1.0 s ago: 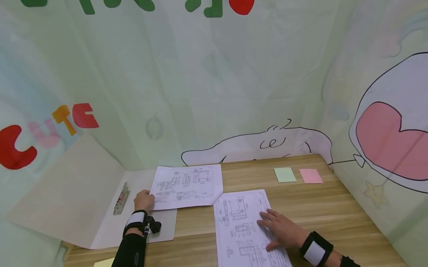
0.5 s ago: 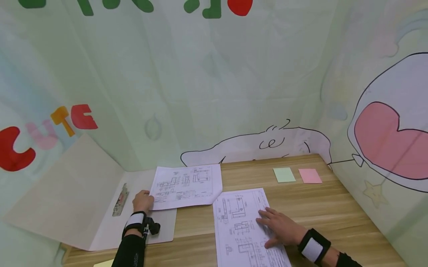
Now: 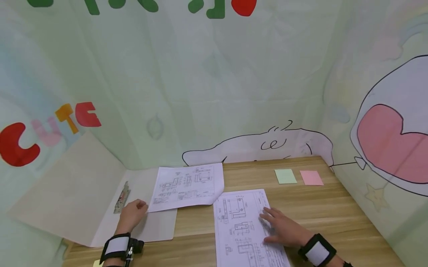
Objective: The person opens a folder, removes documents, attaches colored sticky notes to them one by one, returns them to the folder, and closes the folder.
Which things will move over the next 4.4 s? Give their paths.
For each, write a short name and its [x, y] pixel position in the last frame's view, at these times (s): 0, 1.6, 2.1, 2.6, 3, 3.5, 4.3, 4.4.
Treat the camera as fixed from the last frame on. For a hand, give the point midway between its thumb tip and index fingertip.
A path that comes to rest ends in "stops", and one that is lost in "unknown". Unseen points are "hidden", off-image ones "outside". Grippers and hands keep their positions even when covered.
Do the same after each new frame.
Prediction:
yellow sticky note pad: [98, 263] hidden hidden [127, 252] [147, 238] [192, 212] [229, 201] [229, 201]

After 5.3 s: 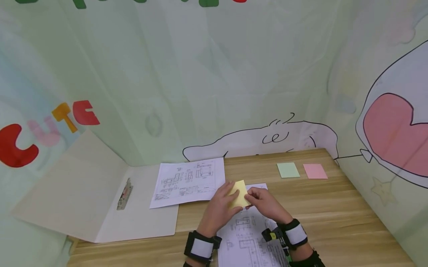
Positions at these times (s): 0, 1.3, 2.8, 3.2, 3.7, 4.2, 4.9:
yellow sticky note pad: [239, 195] [240, 199] [242, 208] [242, 206] [243, 204] [247, 201] [272, 195]
single yellow sticky note: hidden hidden [234, 197] [232, 195] [226, 193] [217, 190] [209, 191]
left hand: [232, 198] [229, 196] [229, 194] [226, 192] [217, 196] [210, 191] [200, 190]
right hand: [236, 196] [233, 191] [235, 199] [236, 199] [239, 197] [244, 196] [268, 190]

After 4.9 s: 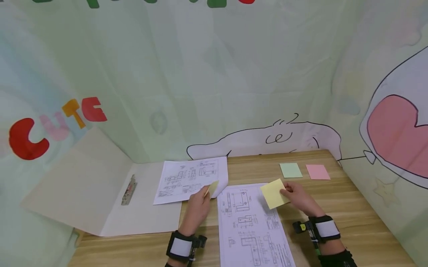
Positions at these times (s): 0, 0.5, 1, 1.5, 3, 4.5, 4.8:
yellow sticky note pad: [275, 194] [293, 192] [304, 193] [310, 194] stops
single yellow sticky note: [212, 188] [210, 192] [209, 192] [210, 193] [228, 201] [242, 204] [242, 204]
left hand: [203, 187] [202, 191] [201, 191] [202, 192] [219, 198] [227, 207] [228, 208]
right hand: [270, 189] [289, 190] [302, 191] [311, 193] [255, 190] [231, 197] [230, 196]

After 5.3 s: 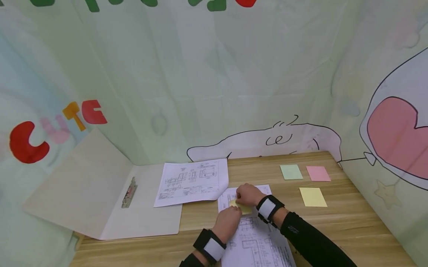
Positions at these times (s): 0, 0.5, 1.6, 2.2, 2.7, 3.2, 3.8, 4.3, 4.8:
left hand: [229, 214] [229, 216] [229, 218] [229, 218] [229, 219] [223, 209] [198, 201] [179, 194] [166, 183]
right hand: [229, 200] [228, 200] [231, 198] [238, 199] [244, 198] [246, 200] [250, 225] [257, 243] [262, 253]

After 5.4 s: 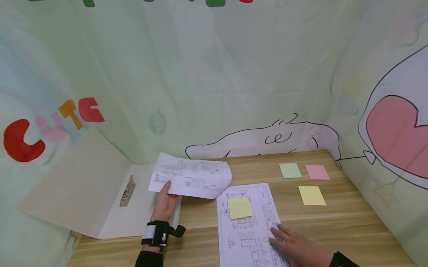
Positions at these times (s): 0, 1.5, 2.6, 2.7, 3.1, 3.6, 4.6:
technical drawing sheet with green and pink notes: [191, 177] [220, 182] [245, 207] [245, 208] [246, 208] [246, 211] [245, 213]
technical drawing sheet with yellow note: [251, 226] [250, 220] [237, 251] stops
left hand: [164, 177] [196, 188] [217, 214] [219, 216] [222, 219] [222, 226] [220, 232]
right hand: [263, 254] [261, 242] [259, 235] [260, 234] [265, 233] [273, 218] [258, 235]

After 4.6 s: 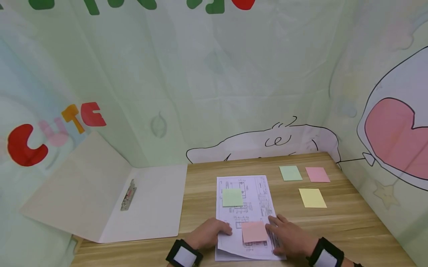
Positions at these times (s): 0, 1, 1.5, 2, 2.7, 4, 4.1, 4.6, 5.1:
technical drawing sheet with green and pink notes: [246, 215] [247, 216] [247, 216] [247, 217] [248, 216] [248, 208] stops
left hand: [221, 235] [214, 212] [213, 210] [210, 208] [218, 217] [218, 210] [216, 210] [200, 206] [168, 210]
right hand: [260, 238] [259, 238] [259, 236] [258, 235] [259, 227] [266, 213] stops

